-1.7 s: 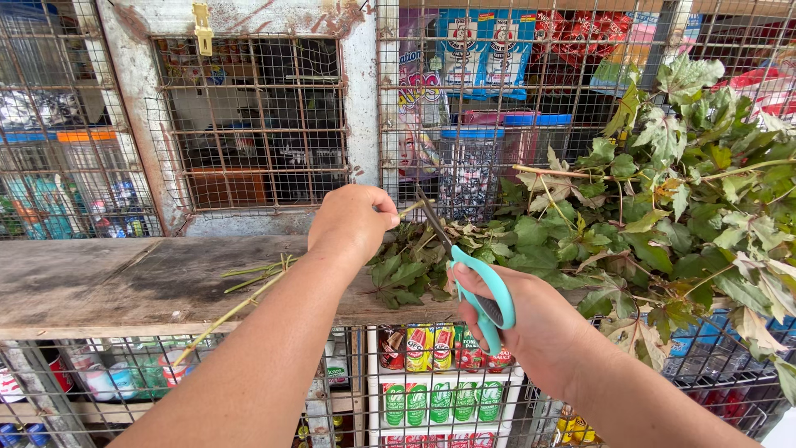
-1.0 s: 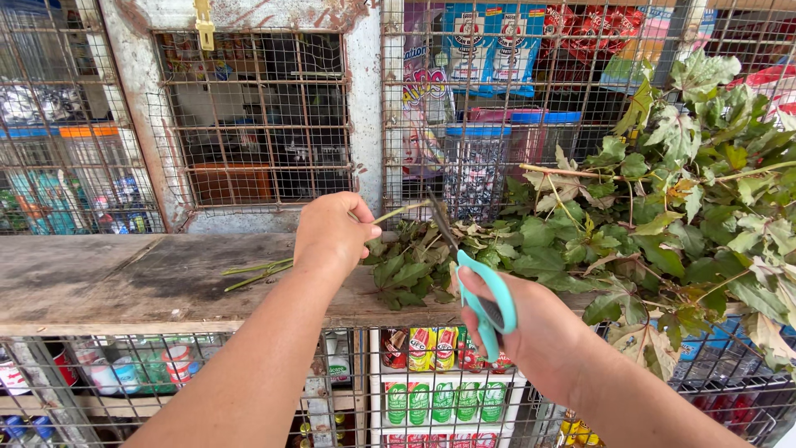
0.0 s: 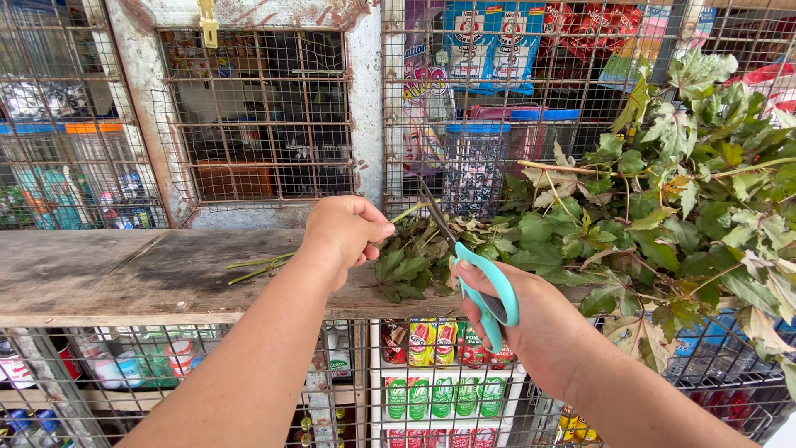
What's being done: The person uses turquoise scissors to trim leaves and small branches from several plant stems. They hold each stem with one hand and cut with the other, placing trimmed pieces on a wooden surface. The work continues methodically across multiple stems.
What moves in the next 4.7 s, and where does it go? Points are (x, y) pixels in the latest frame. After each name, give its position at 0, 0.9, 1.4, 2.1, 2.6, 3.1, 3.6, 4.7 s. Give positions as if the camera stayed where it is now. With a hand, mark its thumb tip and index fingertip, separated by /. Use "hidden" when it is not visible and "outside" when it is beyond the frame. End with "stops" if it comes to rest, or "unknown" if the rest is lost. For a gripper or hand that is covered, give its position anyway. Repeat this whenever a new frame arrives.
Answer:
turquoise scissors: (473, 271) (468, 273) (458, 276) (493, 254) (519, 241) (516, 237) (509, 254) (518, 243)
long bare stem: (397, 218) (213, 333) (240, 251) (291, 242) (265, 228) stops
left hand: (390, 229)/(387, 231) (391, 227)/(389, 228) (370, 221)/(369, 219) (383, 245)/(376, 224) (447, 259)/(440, 248) (432, 177)/(432, 177) (436, 187)/(437, 191) (437, 194)/(440, 194)
right hand: (462, 253)/(458, 286) (456, 265)/(463, 300) (444, 262)/(447, 294) (483, 245)/(482, 266) (510, 232)/(507, 248) (507, 223)/(501, 246) (503, 249)/(494, 277) (513, 235)/(511, 268)

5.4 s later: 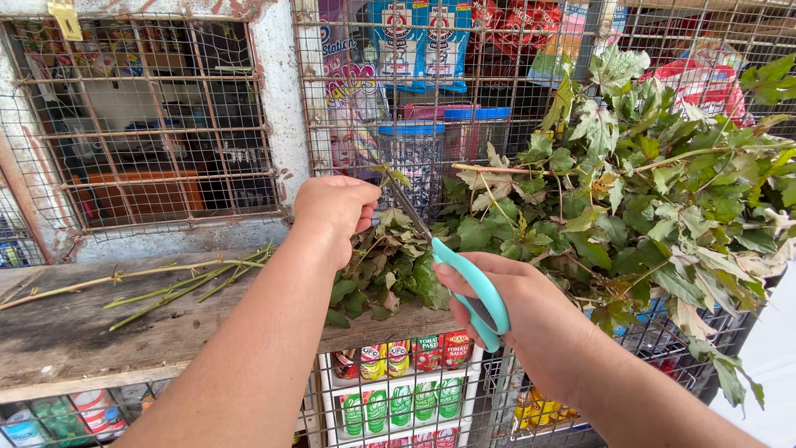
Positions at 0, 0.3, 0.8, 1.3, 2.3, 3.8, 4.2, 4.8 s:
turquoise scissors: (453, 265) (453, 276) (450, 272) (458, 286) (574, 245) (427, 288) (431, 300) (440, 292)
long leafy branch: (628, 171) (628, 171) (628, 171) (628, 171) (661, 151) (201, 83) (165, 115) (178, 128)
left hand: (378, 192)/(375, 194) (376, 198)/(374, 200) (380, 199)/(378, 203) (375, 221)/(374, 219) (514, 178)/(498, 166) (306, 161)/(303, 164) (298, 181)/(293, 192) (319, 179)/(322, 190)
right hand: (440, 258)/(443, 292) (441, 269)/(436, 296) (440, 266)/(444, 299) (451, 273)/(449, 304) (574, 233)/(553, 253) (423, 291)/(415, 300) (430, 295)/(415, 323) (443, 286)/(435, 332)

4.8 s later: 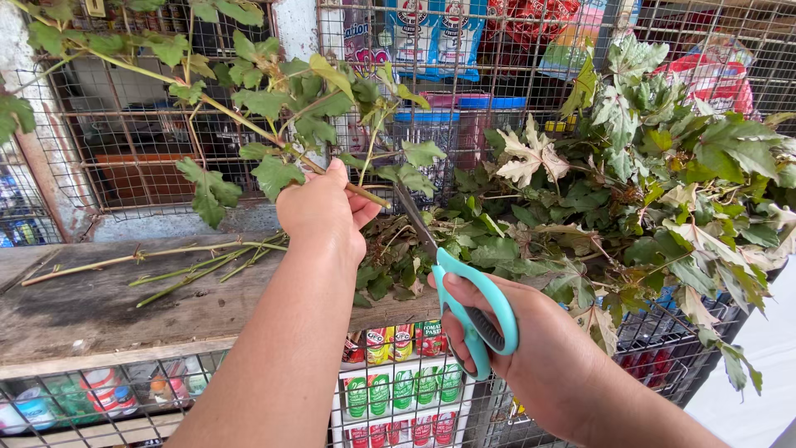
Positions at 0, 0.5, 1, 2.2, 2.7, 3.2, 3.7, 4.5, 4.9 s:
turquoise scissors: (455, 276) (452, 283) (467, 272) (483, 298) (476, 283) (477, 280) (486, 271) (478, 270) (475, 282)
long leafy branch: (218, 106) (224, 104) (237, 115) (260, 116) (258, 113) (267, 108) (342, 98) (340, 81) (337, 79)
left hand: (333, 163)/(336, 175) (325, 153)/(329, 165) (343, 171)/(345, 182) (361, 182)/(361, 194) (364, 192)/(358, 205) (368, 200)/(368, 216) (378, 191)/(361, 202) (373, 186)/(369, 193) (365, 174)/(350, 183)
right hand: (459, 270)/(449, 315) (454, 280)/(448, 320) (468, 263)/(461, 309) (478, 291)/(467, 314) (473, 277)/(455, 299) (472, 277)/(457, 297) (475, 265)/(470, 297) (476, 263)/(479, 304) (473, 275)/(462, 307)

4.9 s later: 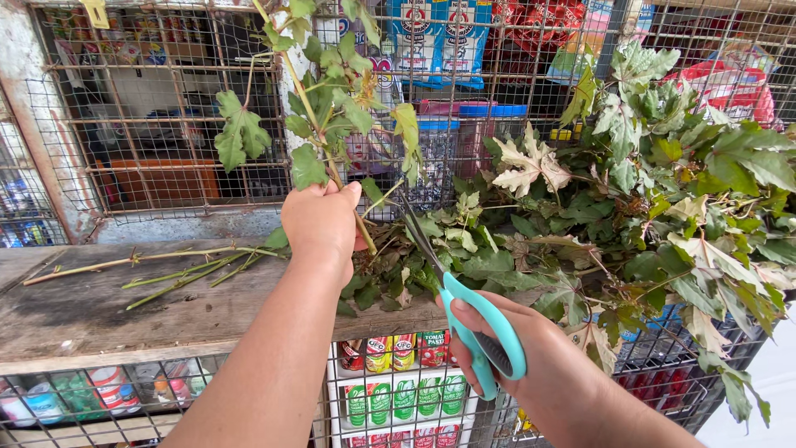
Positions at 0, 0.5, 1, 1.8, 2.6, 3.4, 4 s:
turquoise scissors: (460, 297) (463, 296) (459, 296) (458, 294) (456, 310) (438, 311) (430, 293)
long leafy branch: (302, 93) (325, 101) (329, 105) (330, 98) (322, 97) (271, 88) (275, 92)
left hand: (356, 184)/(342, 193) (374, 192)/(361, 199) (379, 190)/(371, 198) (377, 194)/(368, 208) (376, 184)/(369, 197) (307, 198)/(323, 211) (313, 215)/(328, 227)
right hand: (458, 290)/(447, 323) (457, 291)/(445, 314) (453, 291)/(443, 320) (459, 281)/(448, 339) (451, 303)/(436, 334) (433, 302)/(418, 316) (425, 278)/(413, 311)

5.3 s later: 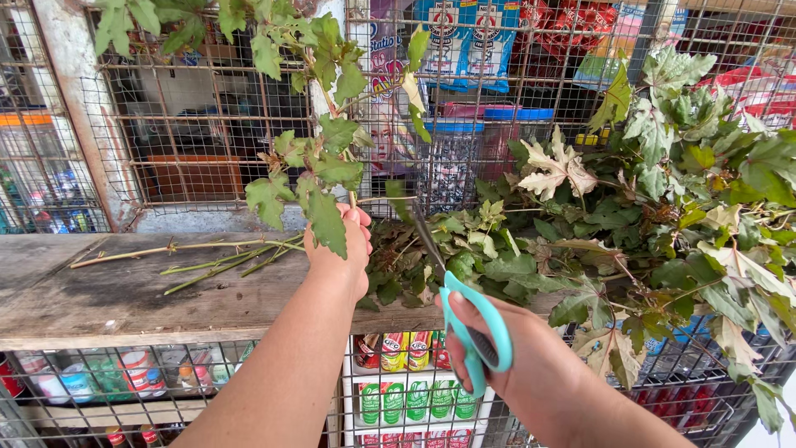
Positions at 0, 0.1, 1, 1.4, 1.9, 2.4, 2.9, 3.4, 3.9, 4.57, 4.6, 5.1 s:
turquoise scissors: (460, 300) (457, 296) (460, 275) (458, 291) (448, 285) (458, 312) (444, 320) (445, 307) (463, 288) (448, 308) (448, 309) (442, 304)
long leafy branch: (321, 90) (321, 90) (329, 92) (336, 99) (343, 95) (388, 100) (345, 108) (401, 97) (450, 93) (329, 105) (330, 106) (321, 108)
left hand: (352, 209)/(362, 220) (355, 211)/(365, 221) (366, 216)/(378, 226) (369, 216)/(374, 225) (373, 221)/(382, 232) (383, 223)/(391, 214) (367, 225)/(354, 234) (368, 216)/(362, 216) (392, 196)/(407, 219) (386, 221)/(393, 231) (386, 225)/(392, 236) (373, 220)/(377, 231)
right hand: (457, 286)/(442, 314) (459, 279)/(441, 316) (459, 261)/(450, 297) (461, 279)/(448, 317) (445, 279)/(439, 321) (446, 293)/(437, 315) (442, 311)/(423, 325) (439, 313)/(436, 307) (459, 296)/(450, 291) (448, 303)/(427, 317) (445, 305)/(424, 319) (446, 303)/(432, 325)

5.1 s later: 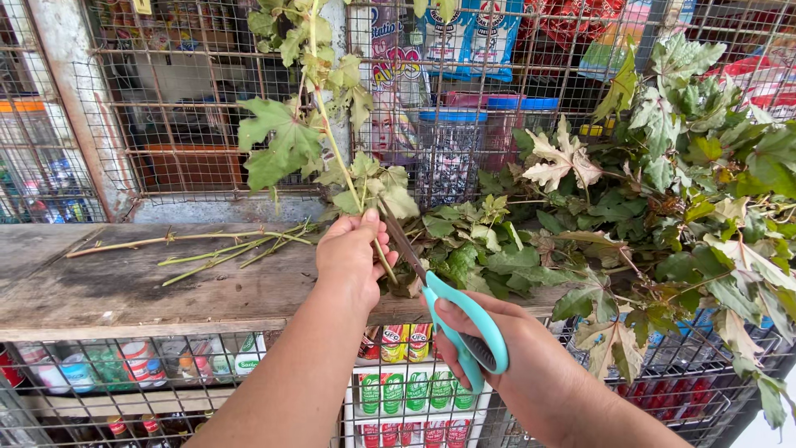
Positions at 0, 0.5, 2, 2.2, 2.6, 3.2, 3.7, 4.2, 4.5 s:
turquoise scissors: (444, 299) (453, 291) (452, 260) (430, 245) (405, 283) (438, 256) (471, 265) (463, 259) (434, 273)
long leafy branch: (320, 97) (327, 98) (301, 54) (276, 67) (341, 220) (352, 163) (290, 152) (310, 139) (292, 102)
left hand: (373, 212)/(378, 224) (381, 214)/(384, 225) (222, 179)/(235, 196) (156, 205)/(166, 191) (217, 235)/(156, 245) (251, 177)/(266, 171) (194, 170)/(203, 169) (262, 151)/(276, 149) (210, 130)/(218, 114)
right hand: (448, 298)/(433, 320) (450, 286)/(434, 307) (454, 261)/(447, 291) (432, 243)/(423, 279) (400, 269)/(399, 302) (439, 256)/(429, 280) (475, 257)/(481, 296) (459, 258)/(473, 304) (424, 284)/(427, 281)

